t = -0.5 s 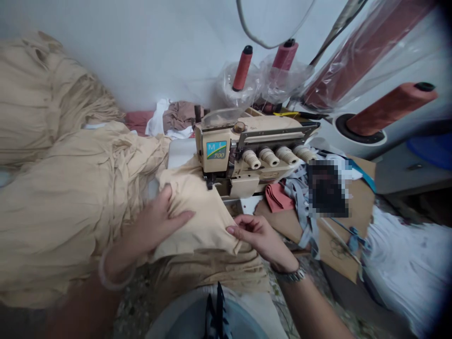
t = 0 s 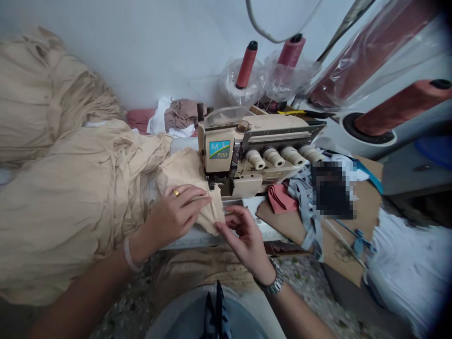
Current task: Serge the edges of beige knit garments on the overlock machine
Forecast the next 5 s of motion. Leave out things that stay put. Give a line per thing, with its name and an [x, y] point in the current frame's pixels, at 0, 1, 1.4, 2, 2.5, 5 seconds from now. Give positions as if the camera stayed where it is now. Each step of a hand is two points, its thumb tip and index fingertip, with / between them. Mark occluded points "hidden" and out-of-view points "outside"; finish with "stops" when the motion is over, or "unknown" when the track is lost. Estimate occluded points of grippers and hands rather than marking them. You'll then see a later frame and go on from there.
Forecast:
beige knit garment: [192, 184] [200, 211] [200, 218] [200, 204] [199, 189] hidden
left hand: [197, 207]/[211, 201] [192, 216]/[202, 202] [188, 205]/[199, 191] [194, 174]/[199, 163] [206, 215]/[214, 206] unknown
right hand: [218, 225]/[220, 212] [196, 230]/[209, 230] [206, 228]/[212, 234] [216, 228]/[228, 241] [214, 212]/[217, 224] unknown

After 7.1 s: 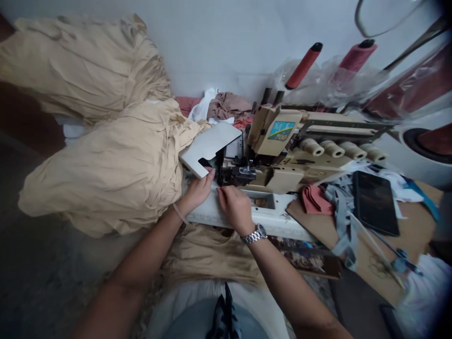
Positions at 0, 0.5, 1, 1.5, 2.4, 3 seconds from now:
hinged metal cloth plate of the overlock machine: [208, 147] [208, 147] [208, 146] [207, 147] [206, 147] [227, 155]
left hand: [212, 174]/[215, 174] [218, 168]/[220, 175] [218, 163]/[220, 173] [220, 167]/[220, 176] [199, 178]/[182, 152] [235, 185]/[205, 169]
right hand: [218, 190]/[218, 194] [218, 181]/[223, 191] [217, 179]/[222, 191] [218, 180]/[222, 191] [240, 217]/[236, 206] [260, 191]/[252, 189]

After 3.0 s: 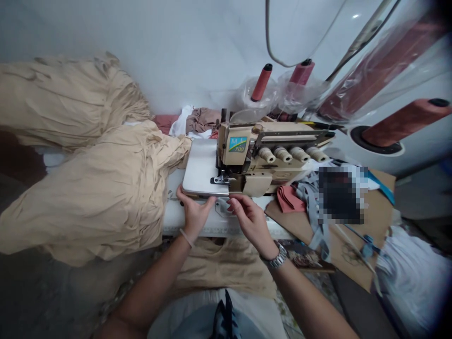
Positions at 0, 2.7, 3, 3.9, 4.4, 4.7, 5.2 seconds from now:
beige knit garment: hidden [207, 269] [207, 256] [230, 247] [217, 223] [219, 211] [217, 204]
left hand: [213, 196]/[184, 183] [148, 272]/[131, 270] [155, 213]/[153, 220] [189, 237]/[181, 240] [202, 182]/[197, 186] [200, 173]/[196, 177] [205, 153]/[205, 150]
right hand: [231, 199]/[227, 198] [268, 246]/[282, 239] [282, 226]/[288, 232] [269, 211]/[265, 215] [247, 191]/[252, 204] [245, 181]/[251, 195] [236, 193]/[241, 196]

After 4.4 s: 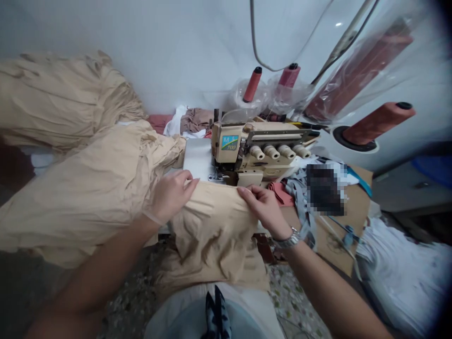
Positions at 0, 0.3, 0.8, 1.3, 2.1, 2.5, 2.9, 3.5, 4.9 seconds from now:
beige knit garment: [212, 218] [214, 208] [212, 201] [219, 206] [218, 201] [212, 197] [219, 208] [214, 207] [221, 202]
left hand: [197, 179]/[192, 184] [195, 171]/[191, 175] [199, 151]/[199, 149] [207, 180]/[212, 169] [206, 167]/[211, 159] [189, 187]/[181, 181] [196, 197]/[201, 196] [183, 187]/[180, 188] [209, 191]/[212, 177]
right hand: [239, 187]/[244, 199] [238, 178]/[243, 191] [229, 190]/[234, 192] [238, 190]/[235, 187] [241, 196]/[242, 192] [240, 236]/[225, 252] [268, 215]/[250, 215] [254, 213]/[247, 212] [230, 182]/[229, 189]

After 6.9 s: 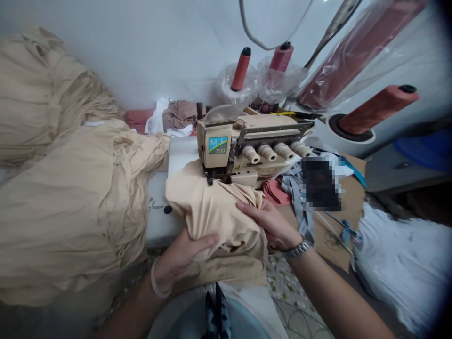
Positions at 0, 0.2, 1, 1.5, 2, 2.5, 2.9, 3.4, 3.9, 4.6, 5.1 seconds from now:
beige knit garment: [214, 211] [215, 210] [217, 227] [211, 208] [206, 206] [215, 206] [220, 203] [214, 213] [215, 208] [218, 227] [200, 218]
left hand: [220, 236]/[215, 213] [218, 228]/[217, 216] [191, 222]/[189, 232] [189, 204]/[183, 214] [175, 187]/[187, 182] [195, 204]/[210, 194] [191, 190]/[203, 189] [206, 225]/[213, 218] [220, 230]/[218, 210] [204, 247]/[204, 252] [185, 192]/[177, 196]
right hand: [237, 204]/[231, 196] [238, 207]/[232, 195] [243, 250]/[241, 235] [234, 190]/[232, 191] [222, 197]/[216, 195] [224, 185]/[231, 189] unknown

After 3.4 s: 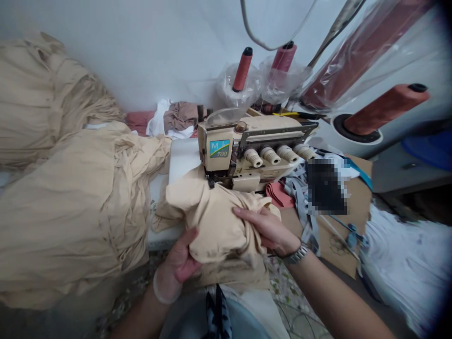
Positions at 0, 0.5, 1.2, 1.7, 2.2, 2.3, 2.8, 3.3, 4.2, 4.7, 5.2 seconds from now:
beige knit garment: [215, 217] [217, 212] [220, 231] [202, 222] [197, 206] [205, 212] [213, 216] [219, 213] [215, 219] [218, 211] [211, 218]
left hand: [208, 229]/[215, 221] [223, 234]/[219, 213] [206, 252]/[206, 256] [186, 195]/[178, 199] [185, 188]/[196, 177] [185, 193]/[190, 182] [194, 211]/[204, 195] [196, 221]/[207, 211] [215, 244]/[215, 224] [217, 227]/[216, 222] [205, 236]/[208, 227]
right hand: [236, 209]/[229, 205] [240, 219]/[233, 203] [247, 259]/[240, 257] [223, 237]/[220, 230] [211, 211]/[213, 209] [221, 205]/[219, 208] [229, 186]/[238, 202] [241, 205]/[241, 203] [236, 211]/[231, 213] [240, 211]/[231, 208] [230, 242]/[220, 232]

